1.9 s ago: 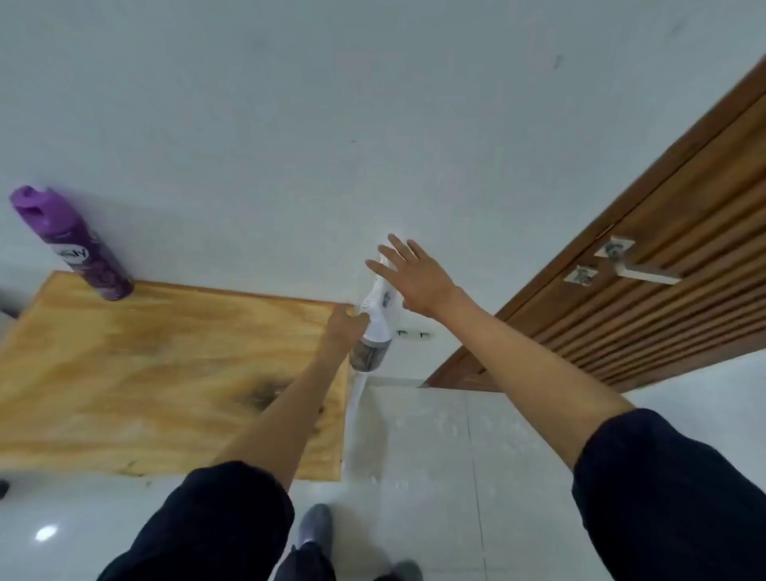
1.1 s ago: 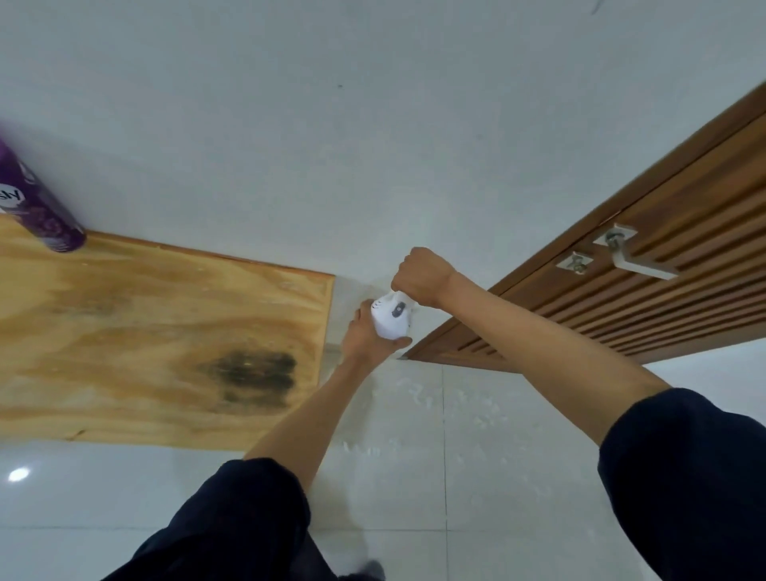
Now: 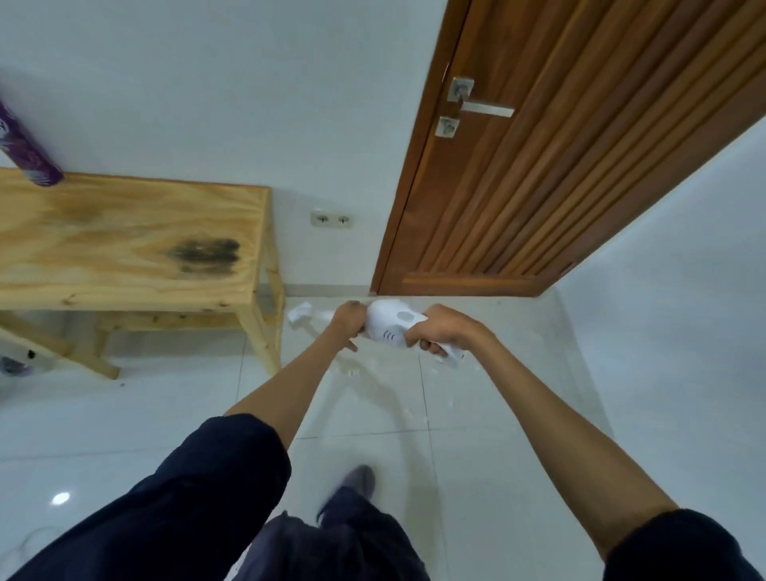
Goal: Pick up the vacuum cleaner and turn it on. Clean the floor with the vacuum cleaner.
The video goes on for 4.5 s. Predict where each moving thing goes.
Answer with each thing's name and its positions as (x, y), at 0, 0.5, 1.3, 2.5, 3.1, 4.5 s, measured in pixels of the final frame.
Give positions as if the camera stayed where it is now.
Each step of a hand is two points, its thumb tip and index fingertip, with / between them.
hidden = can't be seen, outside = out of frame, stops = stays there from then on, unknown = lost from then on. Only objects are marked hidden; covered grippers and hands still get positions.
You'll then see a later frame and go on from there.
white stick vacuum cleaner: (383, 321) (330, 465) (316, 524) (328, 531) (327, 527) (334, 496)
left hand: (369, 310)/(365, 311) (353, 438)/(337, 435) (326, 492)/(319, 484) (344, 506)/(323, 485) (344, 502)/(324, 482) (349, 461)/(342, 458)
right hand: (410, 346)/(419, 345) (330, 515)/(335, 520) outside/(334, 517) (310, 580)/(347, 524) (326, 554)/(344, 507) (330, 548)/(357, 486)

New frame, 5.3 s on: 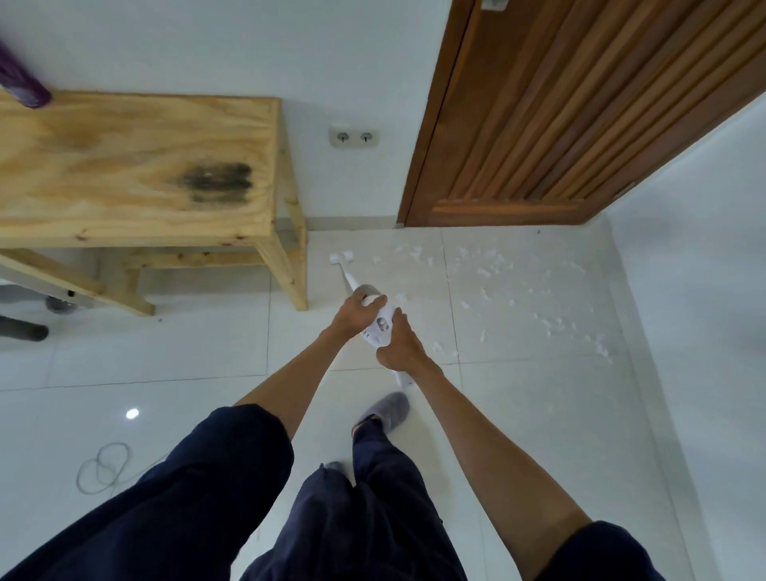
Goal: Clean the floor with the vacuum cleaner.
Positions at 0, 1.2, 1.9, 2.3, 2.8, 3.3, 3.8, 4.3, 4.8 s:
white stick vacuum cleaner: (377, 323) (398, 330) (417, 470) (466, 541) (514, 575) (481, 482) (442, 369) (438, 343) (451, 356)
left hand: (383, 300)/(375, 296) (402, 323)/(395, 310) (412, 454)/(409, 433) (462, 506)/(453, 484) (520, 540)/(501, 546) (484, 449)/(480, 463) (452, 343)/(451, 349) (444, 321)/(443, 324) (457, 333)/(453, 333)
right hand: (383, 352)/(394, 317) (410, 380)/(416, 325) (439, 540)/(430, 471) outside/(491, 532) outside/(549, 569) (503, 540)/(507, 471) (456, 405)/(458, 366) (448, 376)/(453, 340) (464, 392)/(469, 348)

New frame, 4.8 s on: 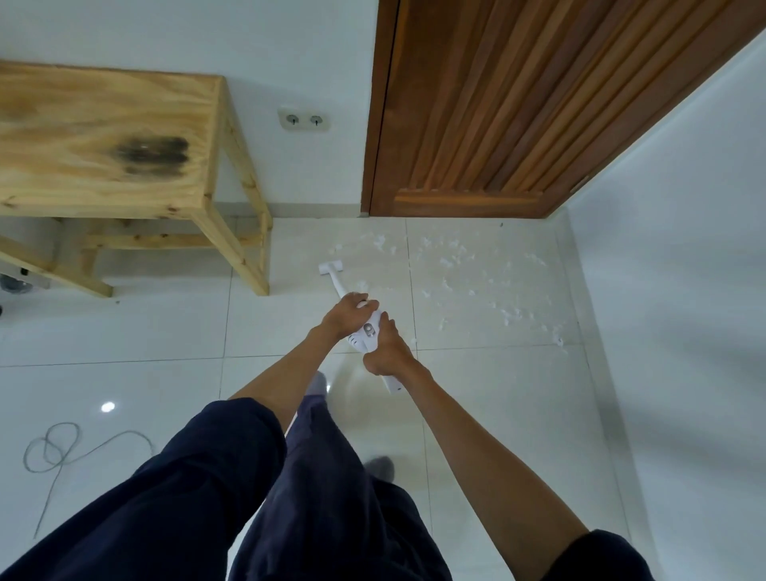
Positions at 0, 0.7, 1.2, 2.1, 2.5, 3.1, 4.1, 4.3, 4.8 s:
white stick vacuum cleaner: (364, 326) (351, 263) (341, 248) (332, 228) (341, 232) (331, 228) (336, 230) (342, 231) (352, 231)
left hand: (374, 305)/(373, 306) (360, 246)/(354, 245) (355, 227)/(350, 239) (343, 208)/(342, 218) (356, 214)/(353, 216) (346, 212)/(341, 220) (347, 210)/(346, 225) (357, 214)/(351, 223) (361, 216)/(359, 223)
right hand: (368, 358)/(380, 318) (351, 289)/(367, 249) (341, 273)/(360, 236) (328, 249)/(348, 220) (337, 252)/(361, 224) (327, 249)/(349, 222) (334, 256)/(356, 221) (339, 259)/(365, 226) (354, 251)/(374, 217)

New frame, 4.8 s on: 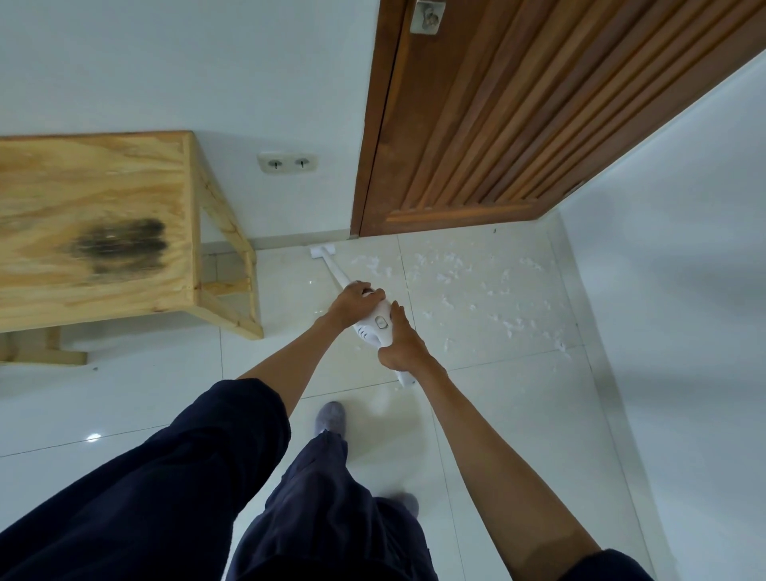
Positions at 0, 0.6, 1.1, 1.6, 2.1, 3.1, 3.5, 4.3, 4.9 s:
white stick vacuum cleaner: (373, 319) (386, 366) (429, 453) (453, 517) (442, 580) outside outside (489, 579) (465, 493)
left hand: (379, 296)/(375, 300) (401, 341)/(390, 342) (441, 423)/(428, 416) (462, 485)/(446, 479) (456, 544)/(439, 530) outside outside (502, 545)/(476, 535) (481, 461)/(455, 461)
right hand: (385, 354)/(398, 304) (397, 411)/(408, 358) (447, 510)/(449, 448) (474, 579)/(472, 512) outside/(467, 574) outside outside outside/(516, 575) (482, 549)/(490, 483)

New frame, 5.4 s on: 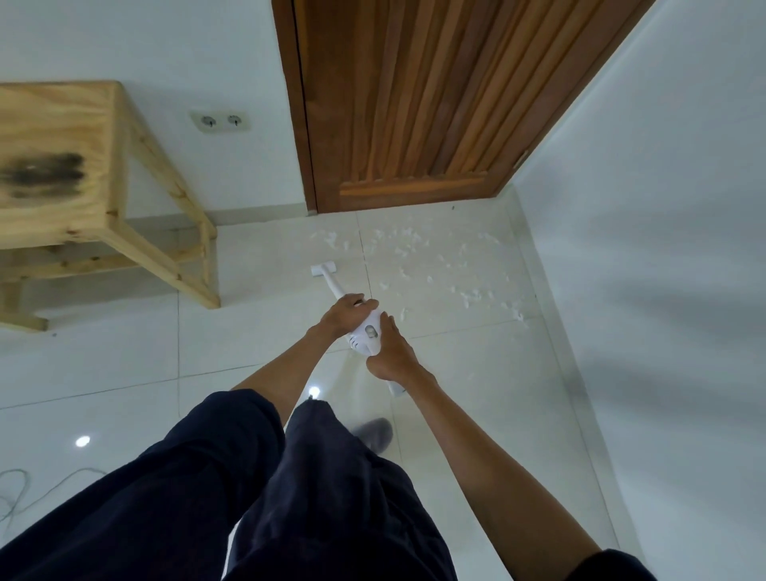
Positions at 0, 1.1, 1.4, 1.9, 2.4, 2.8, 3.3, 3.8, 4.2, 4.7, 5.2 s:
white stick vacuum cleaner: (365, 327) (326, 228) (323, 217) (325, 221) (358, 262) (380, 288) (365, 247) (353, 216) (344, 214) stops
left hand: (380, 303)/(371, 311) (340, 208)/(334, 215) (336, 196)/(332, 207) (340, 202)/(333, 208) (371, 241)/(365, 249) (392, 266)/(386, 274) (378, 226)/(371, 233) (365, 199)/(363, 203) (354, 198)/(351, 203) (347, 199)/(344, 204) (352, 196)/(349, 201)
right hand: (370, 360)/(378, 319) (329, 248)/(340, 217) (323, 236)/(338, 205) (326, 243)/(340, 210) (363, 285)/(372, 249) (385, 316)/(394, 280) (371, 269)/(380, 235) (358, 234)/(369, 207) (348, 236)/(357, 204) stops

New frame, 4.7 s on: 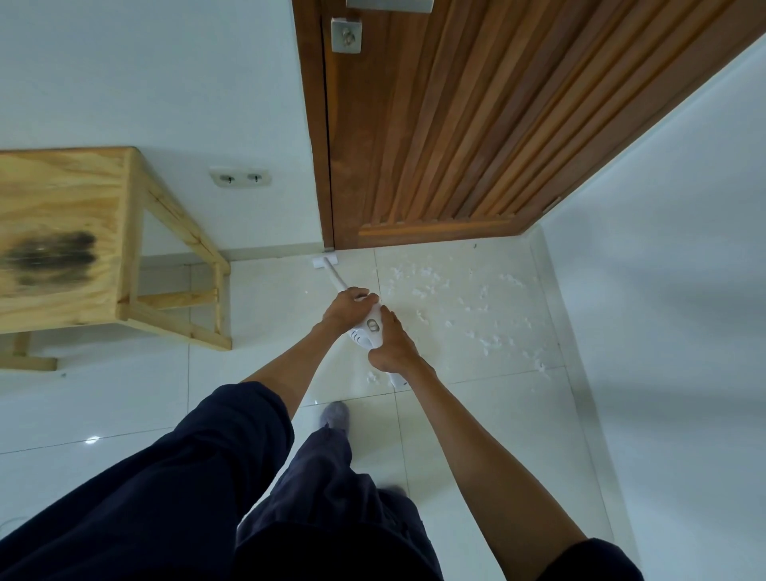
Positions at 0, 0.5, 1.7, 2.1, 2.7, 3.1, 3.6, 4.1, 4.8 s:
white stick vacuum cleaner: (365, 322) (370, 318) (451, 306) (486, 304) (466, 308) (429, 309) (408, 310) (396, 314) (386, 312)
left hand: (376, 297)/(371, 296) (381, 294)/(378, 292) (457, 282)/(448, 283) (495, 281)/(487, 281) (478, 285)/(478, 288) (440, 286)/(441, 288) (418, 287)/(420, 289) (406, 290)/(402, 292) (390, 288)/(386, 289)
right hand: (369, 354)/(380, 309) (371, 349)/(386, 308) (462, 329)/(468, 290) (497, 330)/(496, 297) (472, 337)/(479, 300) (428, 339)/(440, 301) (411, 343)/(423, 301) (405, 351)/(407, 307) (397, 350)/(396, 303)

